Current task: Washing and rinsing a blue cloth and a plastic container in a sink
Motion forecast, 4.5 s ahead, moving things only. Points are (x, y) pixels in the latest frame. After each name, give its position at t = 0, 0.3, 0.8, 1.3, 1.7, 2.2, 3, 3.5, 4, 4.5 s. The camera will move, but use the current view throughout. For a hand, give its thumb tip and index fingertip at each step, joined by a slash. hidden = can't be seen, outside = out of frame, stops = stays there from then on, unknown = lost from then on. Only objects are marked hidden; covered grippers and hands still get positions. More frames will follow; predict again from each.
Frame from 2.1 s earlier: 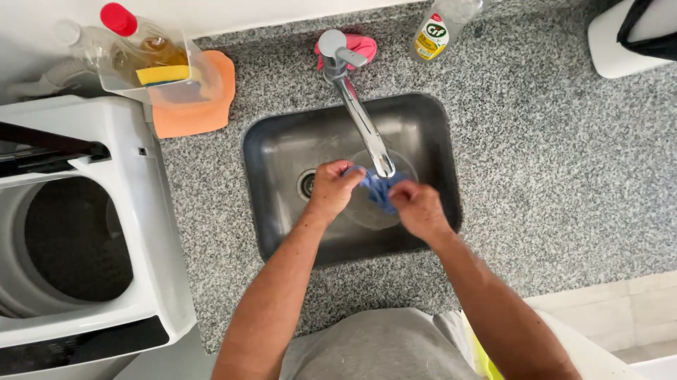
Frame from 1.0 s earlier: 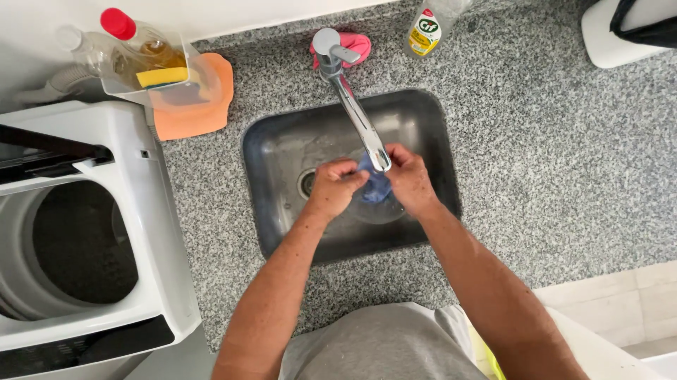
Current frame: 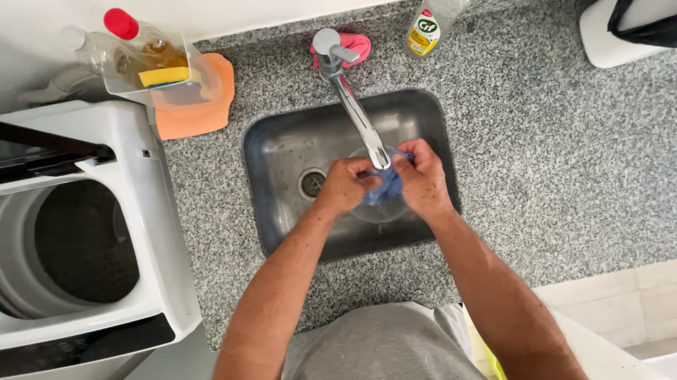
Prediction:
blue cloth: (386, 182) (386, 183) (393, 179) (386, 184) (380, 186) (378, 184) (415, 181) (437, 160) (403, 179) (412, 161)
left hand: (380, 182)/(379, 179) (381, 170)/(380, 170) (376, 178)/(375, 177) (381, 175)/(378, 173) (378, 171)/(376, 175) (381, 174)/(382, 169) (405, 196)/(388, 180) (364, 185)/(346, 183) (412, 216)/(383, 158) (389, 191)/(383, 184)
right hand: (396, 158)/(395, 155) (397, 162)/(398, 151) (403, 156)/(403, 155) (389, 171)/(391, 162) (383, 178)/(387, 160) (375, 187)/(381, 169) (422, 168)/(417, 155) (474, 162)/(472, 139) (416, 183)/(413, 170) (431, 141)/(433, 130)

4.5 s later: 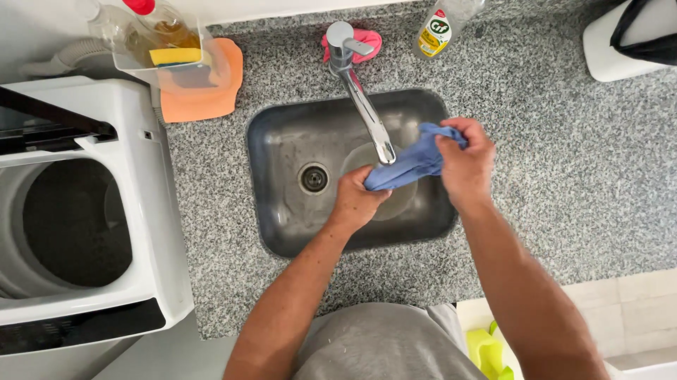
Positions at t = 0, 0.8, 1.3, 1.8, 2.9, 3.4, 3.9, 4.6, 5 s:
blue cloth: (415, 160) (367, 172) (376, 187) (375, 175) (382, 185) (396, 178) (381, 179) (376, 195) (372, 205)
left hand: (390, 190)/(384, 182) (362, 169)/(364, 179) (381, 156)/(385, 160) (363, 153)/(381, 170) (393, 176)/(396, 184) (396, 162)/(412, 189) (386, 172)/(394, 183) (393, 209)/(384, 206) (378, 228)/(365, 214)
right hand: (436, 141)/(438, 130) (385, 166)/(380, 154) (388, 194)/(368, 186) (395, 162)/(386, 143) (366, 156)/(363, 146) (377, 139)/(375, 135) (370, 144)/(363, 144) (387, 169)/(379, 176) (387, 207)/(386, 182)

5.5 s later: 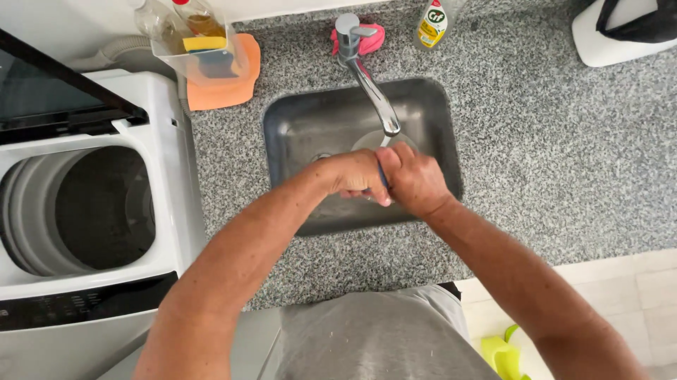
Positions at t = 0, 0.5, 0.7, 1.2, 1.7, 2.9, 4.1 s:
blue cloth: (383, 177) (381, 178) (380, 178) (378, 178) (362, 193) hidden (314, 168)
left hand: (389, 201)/(380, 191) (387, 176)/(383, 165) (384, 166)/(381, 161) (365, 188)/(366, 173) (380, 214)/(374, 202) (384, 161)/(386, 159) (315, 186)/(295, 172)
right hand: (380, 166)/(382, 156) (393, 187)/(403, 172) (387, 185)/(398, 182) (370, 198)/(384, 158) (366, 181)/(370, 161) (376, 197)/(383, 197) (345, 109)/(349, 76)

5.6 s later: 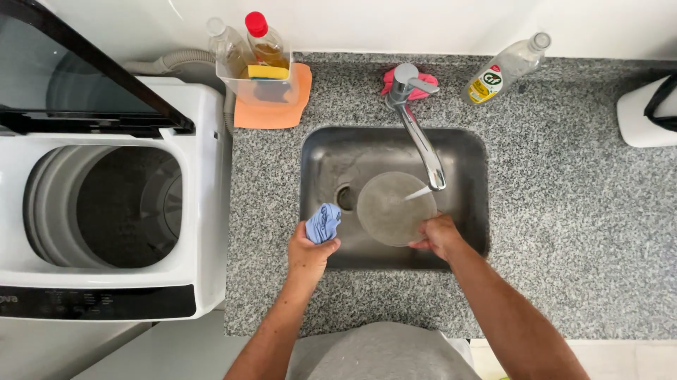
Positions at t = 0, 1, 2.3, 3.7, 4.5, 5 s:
clear round plastic container: (397, 209) (400, 203) (403, 197) (411, 192) (399, 201) (394, 205)
right hand: (419, 228)/(427, 217) (426, 219)/(430, 205) (425, 212)/(430, 200) (438, 204)/(443, 178) (418, 221)/(424, 216) (414, 223)/(421, 218)

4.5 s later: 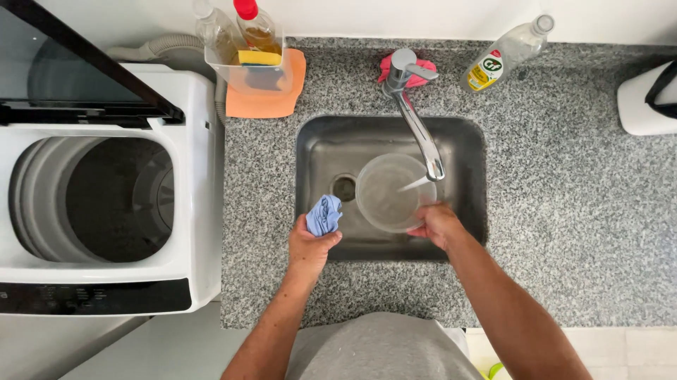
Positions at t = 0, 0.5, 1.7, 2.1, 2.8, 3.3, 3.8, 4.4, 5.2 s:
clear round plastic container: (396, 192) (391, 196) (369, 195) (374, 189) (376, 194) (414, 205) (406, 193) (398, 190) (402, 200)
right hand: (415, 212)/(421, 207) (411, 214)/(418, 209) (390, 215)/(379, 223) (378, 217)/(369, 225) (403, 216)/(391, 211) (442, 222)/(444, 205) (428, 206)/(431, 195) (418, 211)/(423, 192) (428, 220)/(432, 195)

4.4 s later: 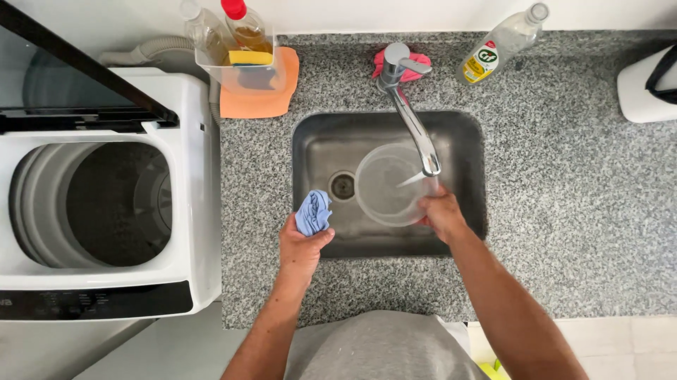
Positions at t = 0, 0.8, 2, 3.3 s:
clear round plastic container: (396, 185) (400, 194) (431, 162) (425, 185)
right hand: (416, 205)/(420, 186) (427, 214)/(430, 189) (445, 188)/(445, 138) (426, 198)/(464, 170)

